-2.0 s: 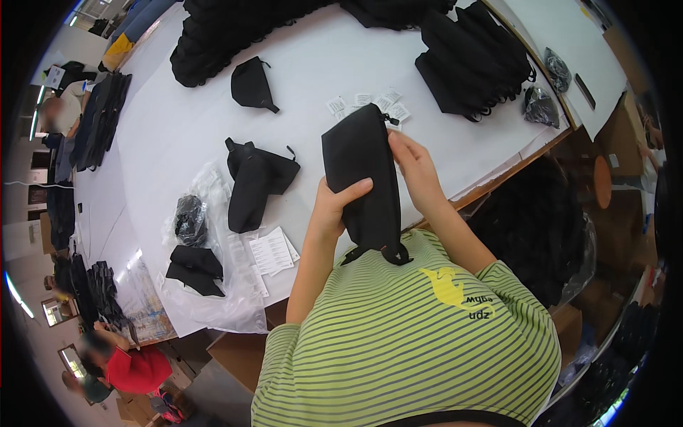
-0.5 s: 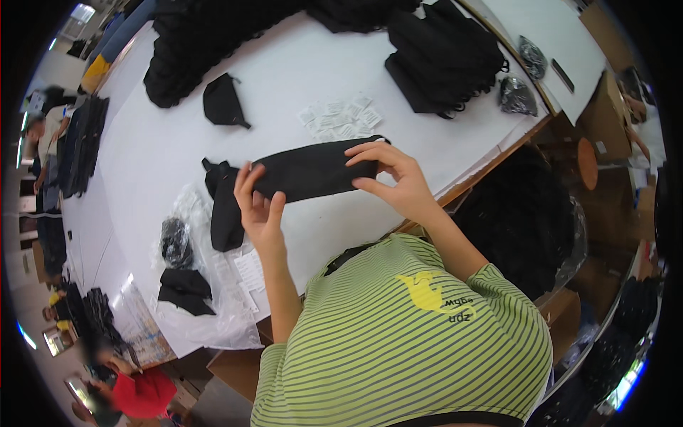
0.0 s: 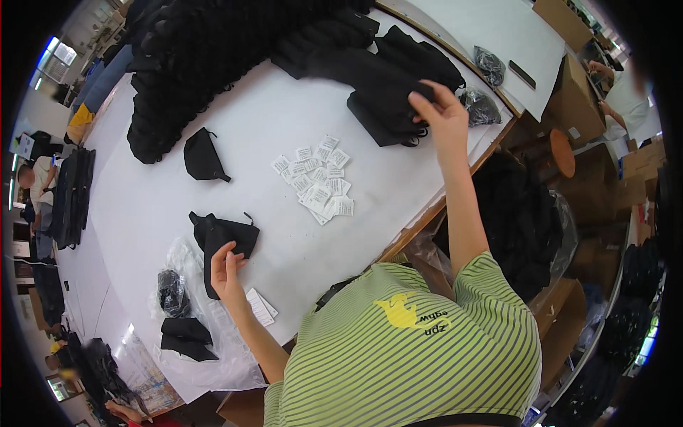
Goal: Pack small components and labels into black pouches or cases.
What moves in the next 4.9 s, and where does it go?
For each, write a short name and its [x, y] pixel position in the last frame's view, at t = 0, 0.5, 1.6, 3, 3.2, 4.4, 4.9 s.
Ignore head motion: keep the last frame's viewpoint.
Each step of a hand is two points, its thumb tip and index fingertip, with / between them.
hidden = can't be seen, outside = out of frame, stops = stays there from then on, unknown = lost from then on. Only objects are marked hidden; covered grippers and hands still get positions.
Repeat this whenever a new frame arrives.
black zippered pouch: [219, 256] [219, 256] [169, 239] [245, 252] stops
bundle of black tag strings: hidden hidden hidden hidden hidden [147, 321] [283, 252]
left hand: [228, 255]/[227, 245] [258, 300]/[237, 297] [183, 255]/[168, 246] [171, 306]/[167, 301] [179, 295]/[171, 292] [125, 319]/[126, 317] [239, 258]/[246, 252]
right hand: [410, 95]/[416, 83] [358, 158]/[358, 145] [362, 182]/[357, 179] [364, 176]/[360, 168] [359, 181]/[354, 174] [347, 187]/[342, 181] [269, 254]/[256, 240]

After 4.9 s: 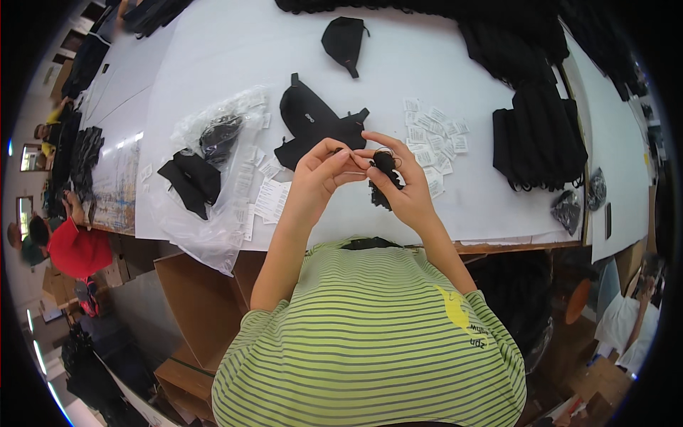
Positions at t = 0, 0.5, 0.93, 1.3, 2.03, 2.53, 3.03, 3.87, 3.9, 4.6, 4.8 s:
bundle of black tag strings: [382, 178] [383, 209] [382, 194] [379, 192] [394, 197] [392, 194] [372, 201] [394, 204] stops
left hand: [338, 148]/[346, 149] [370, 192]/[369, 188] [361, 183]/[355, 180] [363, 193]/[362, 189] [325, 194]/[321, 194] [268, 268]/[275, 261] [362, 208]/[359, 197] [372, 221]/[369, 207] [369, 221]/[365, 204] [277, 207]/[254, 188] [276, 206]/[253, 190]
right hand: [370, 169]/[367, 147] [362, 207]/[366, 218] [367, 197]/[373, 205] [368, 195]/[372, 199] [376, 209]/[375, 216] [390, 197]/[390, 205] [365, 218]/[365, 201] [407, 210]/[408, 202] [407, 206]/[409, 197] [367, 197]/[373, 195] [370, 196]/[374, 194]

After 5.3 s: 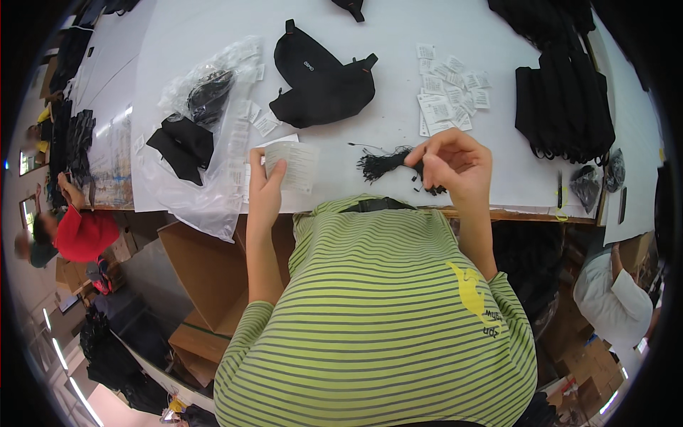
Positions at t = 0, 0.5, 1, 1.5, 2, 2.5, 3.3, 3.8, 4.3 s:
black zippered pouch: [326, 98] [326, 98] [326, 98] [326, 98] [326, 98] [326, 98] [346, 89] [323, 133] [314, 130]
black and white hang tag: [291, 168] [348, 178] [350, 183] [352, 182] [350, 180] [363, 196] [398, 182] [373, 167] [368, 158]
single black tag string: [379, 148] [374, 167] [371, 165] [372, 164] [371, 164] [374, 176] [403, 177] [355, 169] [349, 174]
left hand: [286, 158]/[273, 152] [362, 181]/[358, 168] [358, 178]/[359, 166] [361, 178]/[362, 164] [358, 177]/[359, 164] [358, 181]/[364, 171] [385, 92]/[379, 83] [339, 179]/[326, 180] [339, 182]/[338, 173]
right hand: [420, 158]/[427, 156] [382, 178]/[386, 171] unknown

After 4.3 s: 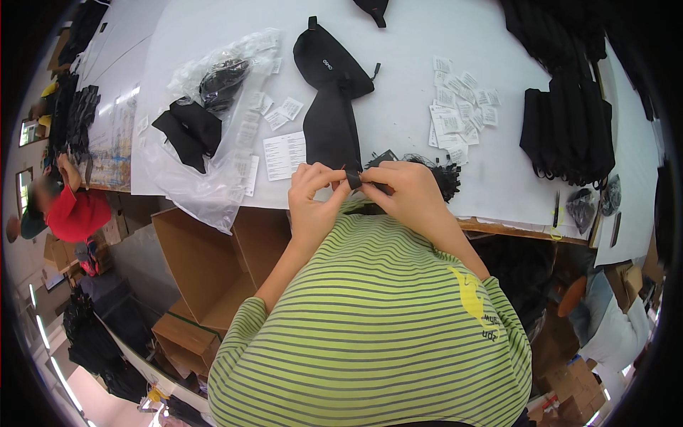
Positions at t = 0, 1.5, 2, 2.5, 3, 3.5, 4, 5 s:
black zippered pouch: [331, 128] [351, 141] [351, 141] [351, 141] [377, 140] [368, 143] [378, 140] [380, 146]
black and white hang tag: [382, 162] [391, 173] [391, 173] [391, 173] [456, 149] [444, 165] [450, 175] [443, 154]
single black tag string: [360, 176] [377, 186] [377, 191] [386, 188] [429, 159] [430, 153] [442, 159] hidden
left hand: [348, 183]/[349, 174] [370, 198]/[370, 191] [369, 201]/[367, 194] [377, 193]/[378, 188] [340, 139]/[347, 125] [348, 158]/[351, 145] [359, 149]/[359, 141] [357, 156]/[356, 143]
right hand: [365, 186]/[365, 182] [390, 187]/[389, 184] [385, 190]/[384, 187] [393, 188]/[397, 187] [444, 162]/[440, 167] [453, 159]/[452, 167] [459, 161]/[456, 169] [422, 171]/[434, 135]

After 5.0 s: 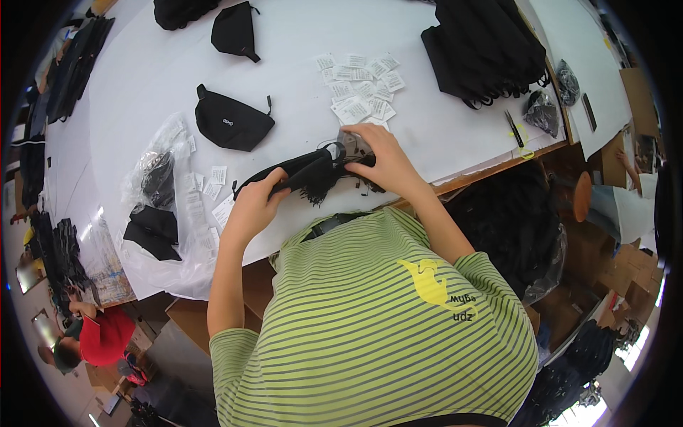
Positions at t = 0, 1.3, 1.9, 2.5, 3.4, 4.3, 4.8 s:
black zippered pouch: [293, 174] [311, 226] [310, 230] [294, 221] [304, 236] [308, 213] [258, 191]
black and white hang tag: [354, 147] [352, 126] [336, 116] [344, 103] hidden hidden [271, 175]
small white sachet: [218, 174] [218, 174] [218, 174] [218, 174] [218, 174] [315, 189] hidden
left hand: [286, 190]/[281, 178] [300, 247]/[303, 231] [305, 253]/[310, 226] [280, 241]/[279, 224] [308, 236]/[305, 225] [308, 192]/[303, 182] [274, 188]/[276, 164]
right hand: [349, 171]/[342, 134] [353, 115]/[348, 125] [338, 103]/[336, 125] [353, 80]/[342, 93] [318, 229]/[336, 203] [347, 207]/[344, 196] [297, 199]/[291, 181]

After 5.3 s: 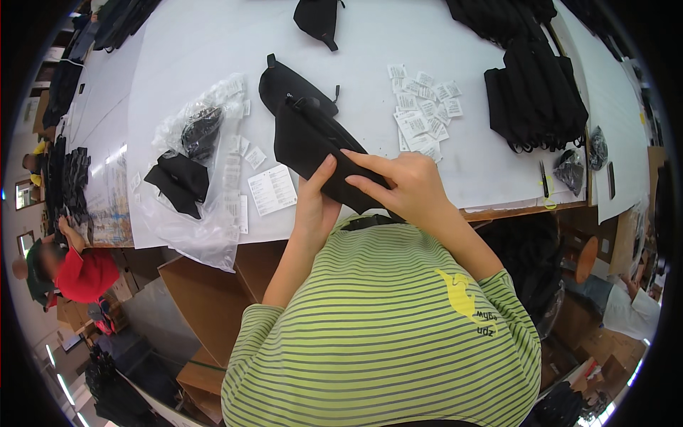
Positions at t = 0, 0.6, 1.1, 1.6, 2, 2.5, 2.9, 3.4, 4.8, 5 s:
black zippered pouch: [326, 155] [328, 149] [344, 156] [333, 153] [326, 148] [359, 169] [354, 167] [320, 153] [307, 142] [336, 141]
left hand: [324, 156]/[331, 144] [327, 140]/[322, 127] [337, 151]/[338, 138] [323, 146]/[326, 139] [321, 151]/[311, 130] [363, 172]/[361, 156] [352, 160]/[360, 152] [300, 133]/[315, 131] [284, 132]/[300, 121] [295, 136]/[316, 119]
right hand: [357, 180]/[352, 153] [383, 157]/[370, 162] [396, 153]/[387, 170] [392, 158]/[399, 189] [399, 147]/[383, 148] [394, 114]/[397, 101] [382, 138]/[388, 136] [358, 200]/[365, 192] [362, 184]/[368, 167] [352, 196]/[361, 140]

